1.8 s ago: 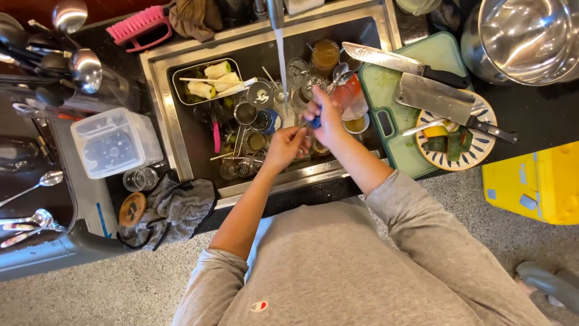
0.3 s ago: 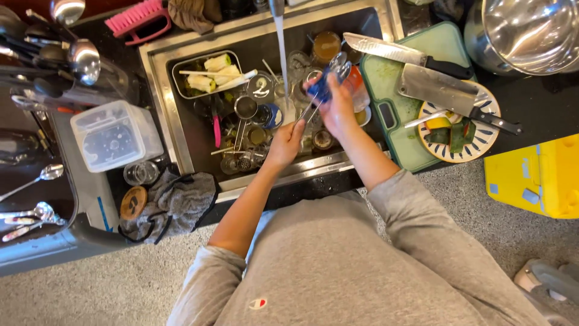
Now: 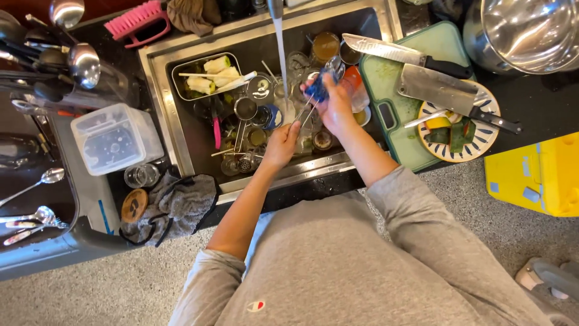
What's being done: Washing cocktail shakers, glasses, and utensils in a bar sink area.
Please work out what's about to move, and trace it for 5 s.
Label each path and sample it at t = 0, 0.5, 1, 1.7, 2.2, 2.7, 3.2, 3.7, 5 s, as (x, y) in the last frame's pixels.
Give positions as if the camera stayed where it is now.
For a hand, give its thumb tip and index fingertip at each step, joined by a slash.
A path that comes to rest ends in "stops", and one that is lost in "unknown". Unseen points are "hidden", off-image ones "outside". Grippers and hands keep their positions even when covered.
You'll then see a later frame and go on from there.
blue sponge: (318, 89) (302, 107) (308, 97) (323, 93) (323, 97) (323, 101) (328, 91) (306, 117) (317, 125)
bunch of metal spoons: (313, 102) (306, 97) (307, 97) (307, 106) (310, 117) (317, 125) (318, 119) (315, 109) (326, 113)
left hand: (298, 122)/(294, 139) (301, 126)/(303, 135) (300, 117)/(304, 124) (301, 122)/(304, 137) (298, 126)/(305, 137) (302, 130)/(309, 132) (303, 129)/(309, 134) (306, 135)/(307, 134) (320, 105)/(328, 100)
right hand: (315, 83)/(305, 90) (306, 96)/(295, 101) (322, 92)/(304, 91) (321, 91)/(325, 83) (340, 82)/(312, 83) (318, 104)/(311, 102) (327, 87)/(315, 94) (312, 103)/(296, 109) (308, 126)/(311, 117)

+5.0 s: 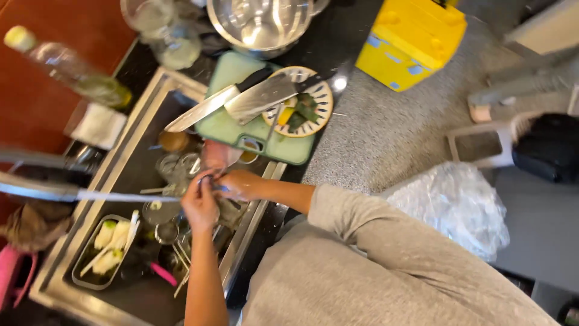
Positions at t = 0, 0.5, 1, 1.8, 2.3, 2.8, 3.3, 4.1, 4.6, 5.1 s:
blue sponge: (223, 188) (234, 179) (236, 176) (237, 176) (238, 175) (231, 169) (178, 151) (76, 118) stops
bunch of metal spoons: (214, 179) (163, 195) (170, 201) (149, 200) (140, 201) (180, 203) (185, 212) (140, 255) (139, 260) (169, 179)
left hand: (203, 179)/(206, 170) (152, 183)/(150, 178) (141, 192)/(139, 184) (118, 198)/(114, 188) (104, 199)/(97, 190) (141, 175)/(146, 171) (154, 188)/(159, 180) (126, 252)/(129, 245) (129, 255)/(132, 247) (139, 173)/(145, 166)
right hand: (215, 196)/(214, 187) (227, 175)/(225, 179) (225, 169)/(225, 176) (226, 167)/(225, 175) (227, 166)/(226, 174) (228, 182)/(227, 167) (175, 156)/(178, 150) (142, 190)/(163, 190) (137, 208)/(122, 205) (167, 173)/(163, 188)

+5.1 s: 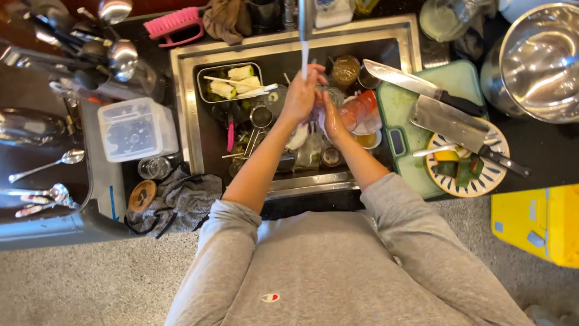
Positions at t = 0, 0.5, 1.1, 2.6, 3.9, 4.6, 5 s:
bunch of metal spoons: (318, 98) (298, 93) (294, 99) (327, 97) (337, 78) (267, 93) (279, 117)
left hand: (313, 73)/(319, 72) (283, 76)/(284, 88) (273, 81)/(277, 77) (309, 75)/(310, 74) (340, 71)/(342, 63) (267, 86)/(274, 87) (283, 108)/(289, 109)
right hand: (322, 92)/(304, 98) (309, 102)/(306, 104) (309, 105)/(310, 119) (335, 109)/(332, 108) (339, 81)/(329, 101) (323, 7)/(310, 14) outside

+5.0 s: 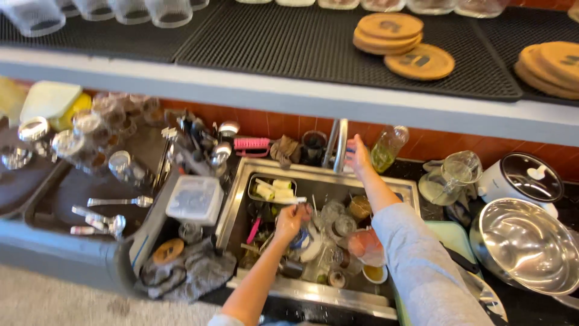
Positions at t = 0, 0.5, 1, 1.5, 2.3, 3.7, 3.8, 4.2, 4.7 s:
bunch of metal spoons: (299, 212) (308, 216) (317, 196) (219, 210) (89, 200) (107, 195) (107, 195) (107, 195) hidden
left hand: (304, 206)/(309, 209) (297, 197)/(299, 193) (258, 220)/(265, 215) (217, 219)/(226, 217) (122, 214)/(116, 194) (315, 213)/(305, 232) (304, 203)/(299, 225) (294, 222)/(301, 213) (285, 211)/(304, 224)
right hand: (357, 137)/(347, 142) (313, 219)/(312, 225) (314, 217)/(313, 225) (230, 229)/(234, 240) (206, 238)/(207, 236) (330, 250)/(329, 250) (329, 248)/(332, 248) (316, 250)/(325, 227) (302, 271)/(312, 254)

